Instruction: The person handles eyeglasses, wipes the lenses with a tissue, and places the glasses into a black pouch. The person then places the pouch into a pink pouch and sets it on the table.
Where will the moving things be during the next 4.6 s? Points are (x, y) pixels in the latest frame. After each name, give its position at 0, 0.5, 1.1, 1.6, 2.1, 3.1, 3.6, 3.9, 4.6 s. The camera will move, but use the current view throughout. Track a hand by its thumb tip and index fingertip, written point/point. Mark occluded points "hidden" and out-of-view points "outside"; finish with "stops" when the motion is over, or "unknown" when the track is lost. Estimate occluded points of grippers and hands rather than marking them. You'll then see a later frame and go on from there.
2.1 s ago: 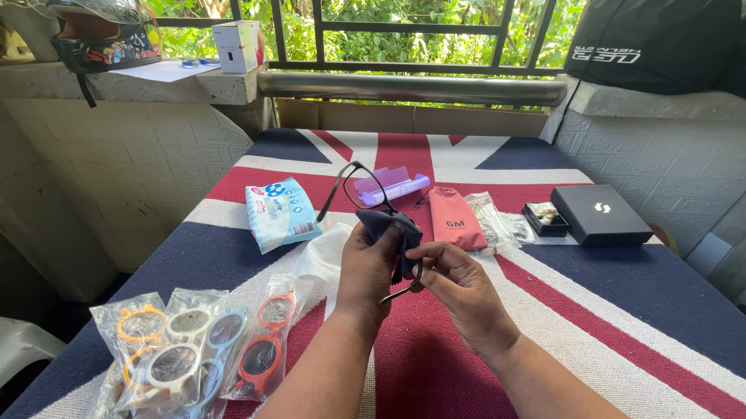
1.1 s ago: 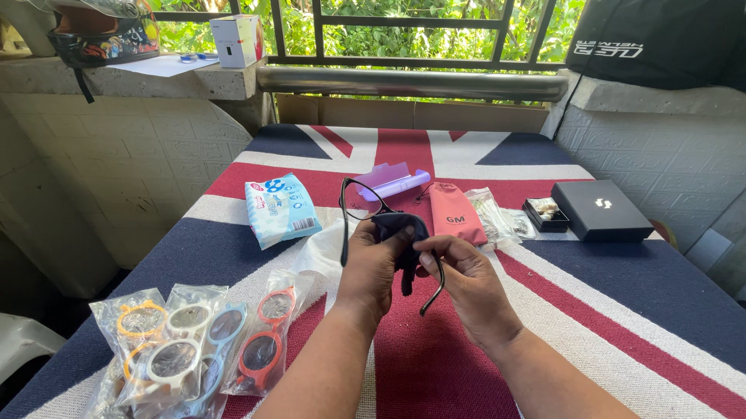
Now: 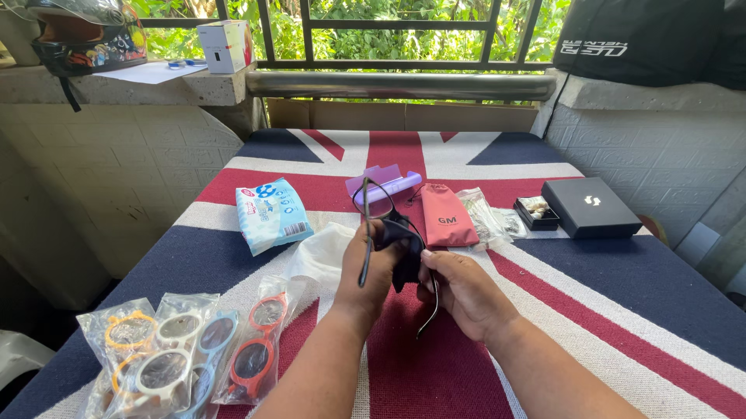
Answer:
left hand: (406, 242)/(402, 234) (416, 251)/(415, 243) (405, 245)/(401, 223) (399, 238)/(403, 227) (406, 241)/(406, 227) (395, 238)/(403, 228) (407, 250)/(405, 214) (409, 240)/(411, 229) (395, 233)/(410, 229)

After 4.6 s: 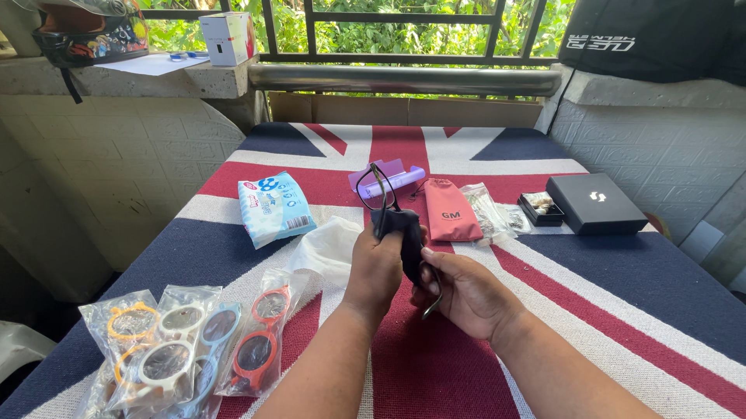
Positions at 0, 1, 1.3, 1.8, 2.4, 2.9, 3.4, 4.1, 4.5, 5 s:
black-framed eyeglasses: (394, 209) (400, 209) (397, 208) (407, 207) (436, 220) (409, 235) (407, 251) (408, 248) (410, 241) (405, 235)
dark navy cleaning cloth: (403, 234) (408, 236) (405, 232) (404, 237) (415, 247) (382, 223) (388, 236) (385, 231) (387, 233) (381, 228)
left hand: (399, 227)/(414, 223) (414, 239)/(418, 233) (404, 234)/(417, 229) (409, 234)/(415, 229) (413, 232)/(425, 241) (386, 211)/(398, 203) (388, 236)/(395, 219) (376, 220)/(390, 218) (376, 222)/(342, 203) (372, 214)/(368, 213)
right hand: (430, 251)/(427, 267) (431, 252)/(432, 273) (441, 244)/(439, 269) (437, 243)/(437, 266) (436, 242)/(428, 250) (422, 258)/(421, 272) (414, 267)/(414, 278) (420, 259)/(418, 273) stops

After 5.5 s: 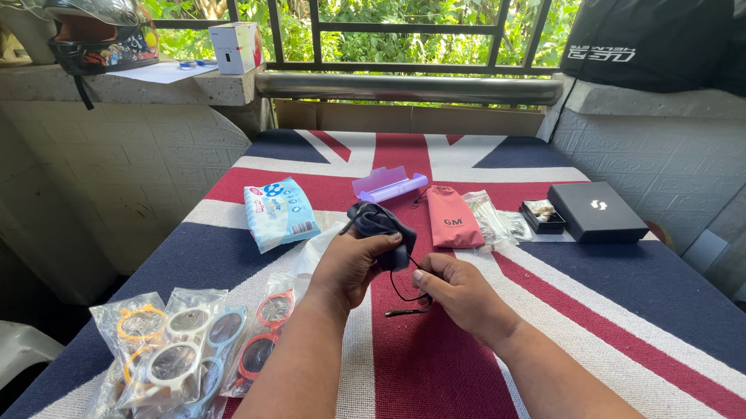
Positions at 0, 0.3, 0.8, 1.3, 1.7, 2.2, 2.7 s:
left hand: (394, 236)/(390, 225) (382, 218)/(387, 220) (388, 232)/(393, 223) (389, 222)/(385, 216) (374, 214)/(387, 223) (383, 234)/(387, 217) (393, 235)/(386, 221)
right hand: (414, 273)/(417, 287) (417, 271)/(415, 285) (421, 266)/(417, 277) (417, 271)/(418, 284) (419, 267)/(416, 279) stops

